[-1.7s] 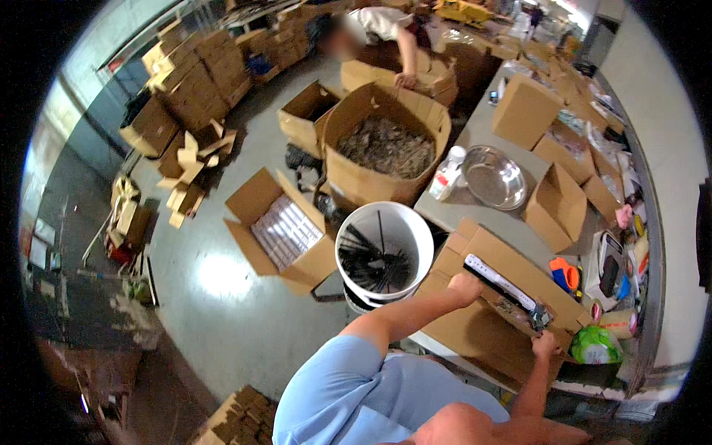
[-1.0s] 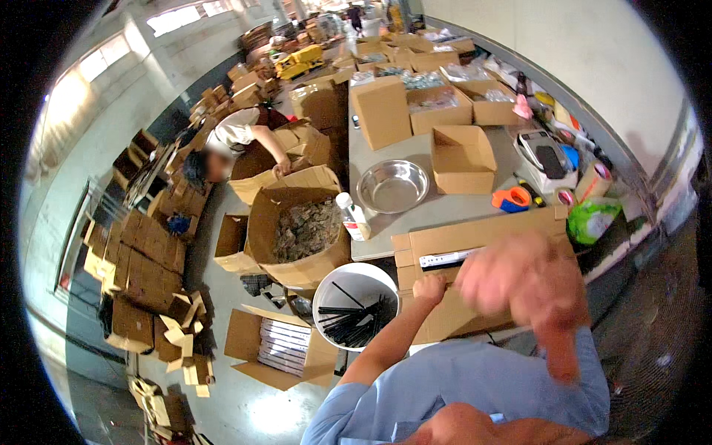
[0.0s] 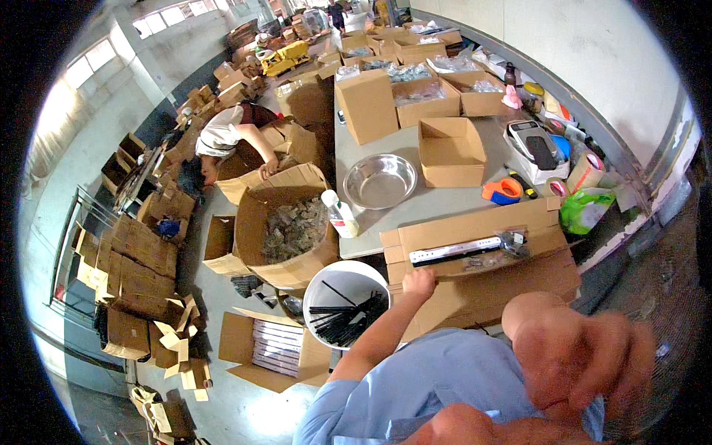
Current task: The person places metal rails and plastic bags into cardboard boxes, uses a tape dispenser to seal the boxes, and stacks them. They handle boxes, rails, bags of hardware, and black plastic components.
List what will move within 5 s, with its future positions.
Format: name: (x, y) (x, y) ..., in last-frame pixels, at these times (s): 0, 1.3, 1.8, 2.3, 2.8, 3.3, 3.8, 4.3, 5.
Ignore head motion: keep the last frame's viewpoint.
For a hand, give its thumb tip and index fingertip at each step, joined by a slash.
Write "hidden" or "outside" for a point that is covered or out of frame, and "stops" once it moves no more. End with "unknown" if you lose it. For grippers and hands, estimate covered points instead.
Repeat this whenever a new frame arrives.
long cardboard box: (465, 258) (465, 258) (463, 259) (463, 258) (463, 259) (464, 258) (458, 261) (446, 271) (466, 257)
clear bag of black parts: hidden hidden hidden hidden (366, 53) (366, 53) (366, 53) (378, 200) (431, 187)
right hand: (576, 425)/(578, 419) (488, 280)/(490, 262) (486, 273)/(492, 266) (487, 277)/(492, 265) (488, 276)/(493, 264) (489, 278)/(493, 265) (422, 216)/(426, 208) (368, 213)/(382, 203) (442, 183)/(446, 182)

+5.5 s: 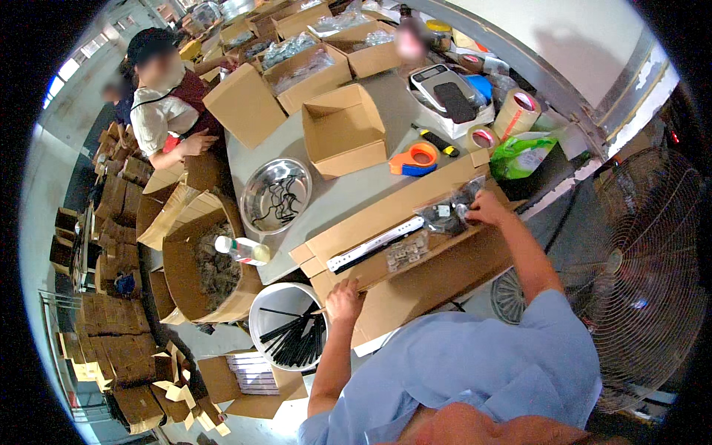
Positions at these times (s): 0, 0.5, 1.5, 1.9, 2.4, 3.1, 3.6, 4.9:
bunch of bent black metal handles: (279, 200) (279, 200) (268, 185) (363, 260) (411, 266) (406, 254) (375, 245) (406, 244)
left hand: (364, 293)/(355, 281) (354, 268)/(343, 255) (275, 189)/(272, 191) (363, 254)/(366, 250) (423, 274)/(422, 263) (414, 257)/(416, 256) (383, 247)/(382, 244) (413, 262)/(404, 246)
right hand: (469, 213)/(477, 207) (462, 209)/(465, 192) (472, 207)/(473, 201) (465, 214)/(461, 202) (410, 255)/(403, 263) (416, 241)/(409, 242) (435, 215)/(429, 221) (423, 251)/(418, 247)

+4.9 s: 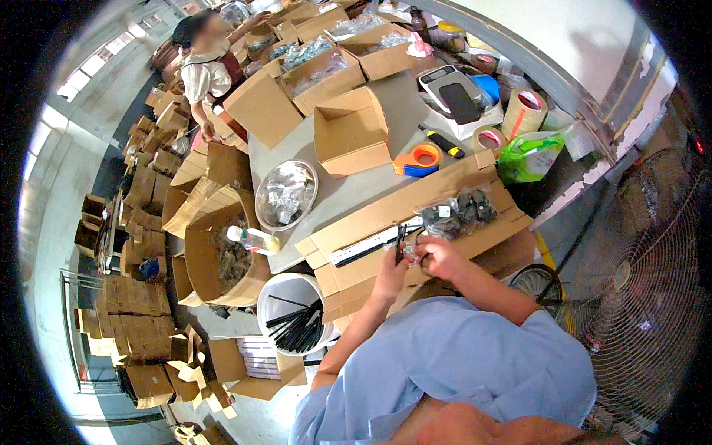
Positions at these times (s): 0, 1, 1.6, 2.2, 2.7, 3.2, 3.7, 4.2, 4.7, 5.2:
long cardboard box: (405, 236) (408, 236) (399, 241) (380, 246) (398, 252) (398, 245) (395, 244) (406, 244) (401, 243) (400, 240)
bunch of bent black metal handles: (404, 244) (468, 195) (440, 210) hidden hidden hidden hidden hidden hidden hidden
steel bowl: (286, 195) (286, 195) (286, 195) (305, 198) (361, 239) (347, 174) (291, 176) stops
bunch of small clear hardware bags: (287, 198) (287, 198) (287, 198) (299, 200) (359, 250) (355, 268) (359, 265) (360, 270) (356, 269) (351, 272)
left hand: (409, 262)/(403, 246) (404, 289)/(401, 261) (387, 280)/(373, 258) (393, 280)/(377, 247) (394, 279)/(376, 246) (398, 283)/(372, 251) (397, 286)/(379, 250) (419, 281)/(415, 242) (396, 283)/(374, 251) (400, 281)/(390, 254)
right hand: (420, 252)/(416, 247) (457, 209)/(460, 207) (430, 214)/(426, 201) (338, 203)/(334, 203) (401, 232)/(392, 205) (383, 184)/(385, 172) (423, 243)/(423, 228) (448, 214)/(443, 209) (425, 243)/(420, 239) (413, 231)/(411, 196)

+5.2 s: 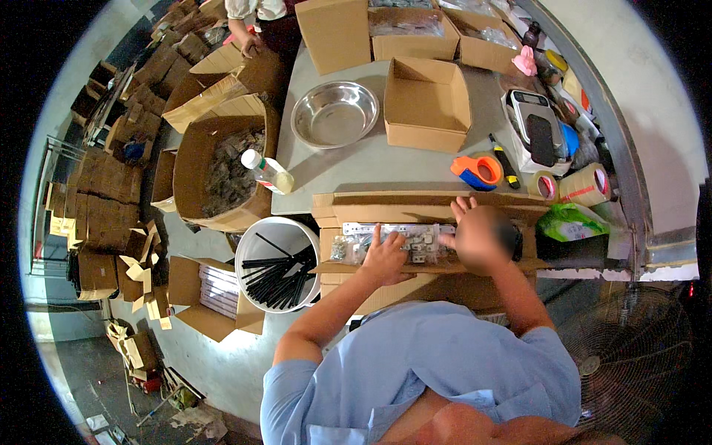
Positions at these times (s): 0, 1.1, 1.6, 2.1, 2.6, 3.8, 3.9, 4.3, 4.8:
long cardboard box: (428, 240) (439, 235) (438, 240) (437, 242) (443, 240) (414, 243) (414, 245) (423, 241) (401, 238)
orange and blue tape dispenser: (477, 171) (483, 168) (519, 230) (510, 249) (510, 305) (368, 298) (374, 302) (411, 242) (405, 272)
left hand: (409, 279)/(409, 247) (459, 267)/(472, 242) (464, 266)/(476, 242) (465, 268)/(474, 244) (474, 260)/(485, 236) (375, 264)/(383, 242) (376, 264)/(385, 243) (406, 257)/(414, 229) (355, 262)/(328, 259)
right hand: (445, 237)/(458, 201) (476, 185)/(475, 178) (515, 222)/(509, 205) (505, 240)/(503, 233) (506, 289)/(503, 283) (393, 274)/(396, 264) (398, 280)/(400, 274) (426, 252)/(434, 234) (363, 233)/(352, 211)

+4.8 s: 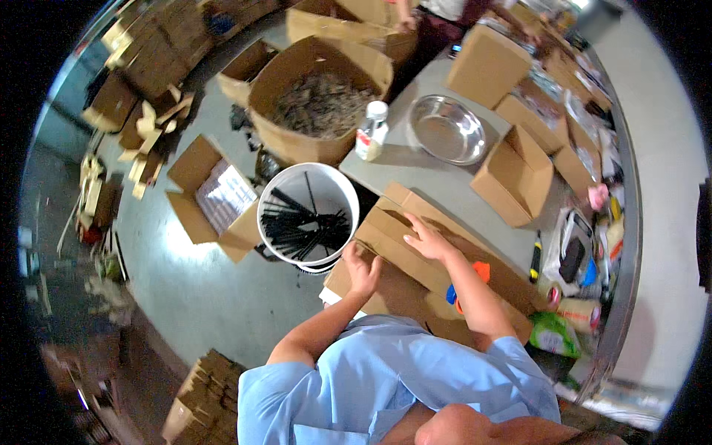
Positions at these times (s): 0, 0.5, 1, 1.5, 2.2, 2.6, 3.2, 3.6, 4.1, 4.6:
long cardboard box: (434, 264) (432, 271) (424, 277) (426, 272) (429, 283) (433, 276) (441, 287) (453, 290) (444, 306) (451, 315)
orange and blue tape dispenser: (465, 287) (465, 287) (465, 287) (459, 306) (393, 265) (419, 277) (421, 267) (502, 317) (479, 324) (479, 324)
left hand: (382, 257)/(360, 240) (391, 239)/(371, 233) (383, 249)/(377, 247) (382, 247)/(377, 245) (362, 236)/(376, 237) (371, 235)/(372, 244) (390, 247)/(369, 226) (419, 280)/(423, 248) (419, 296)/(421, 276) (480, 325)/(491, 315)
right hand: (406, 238)/(408, 214) (380, 223)/(382, 222) (374, 233)/(373, 228) (444, 287)/(450, 269) (409, 274)/(404, 248) (435, 285)/(425, 260) (427, 281)/(415, 261) (502, 329)/(492, 310) (497, 342)/(511, 339) (469, 327)/(486, 327)

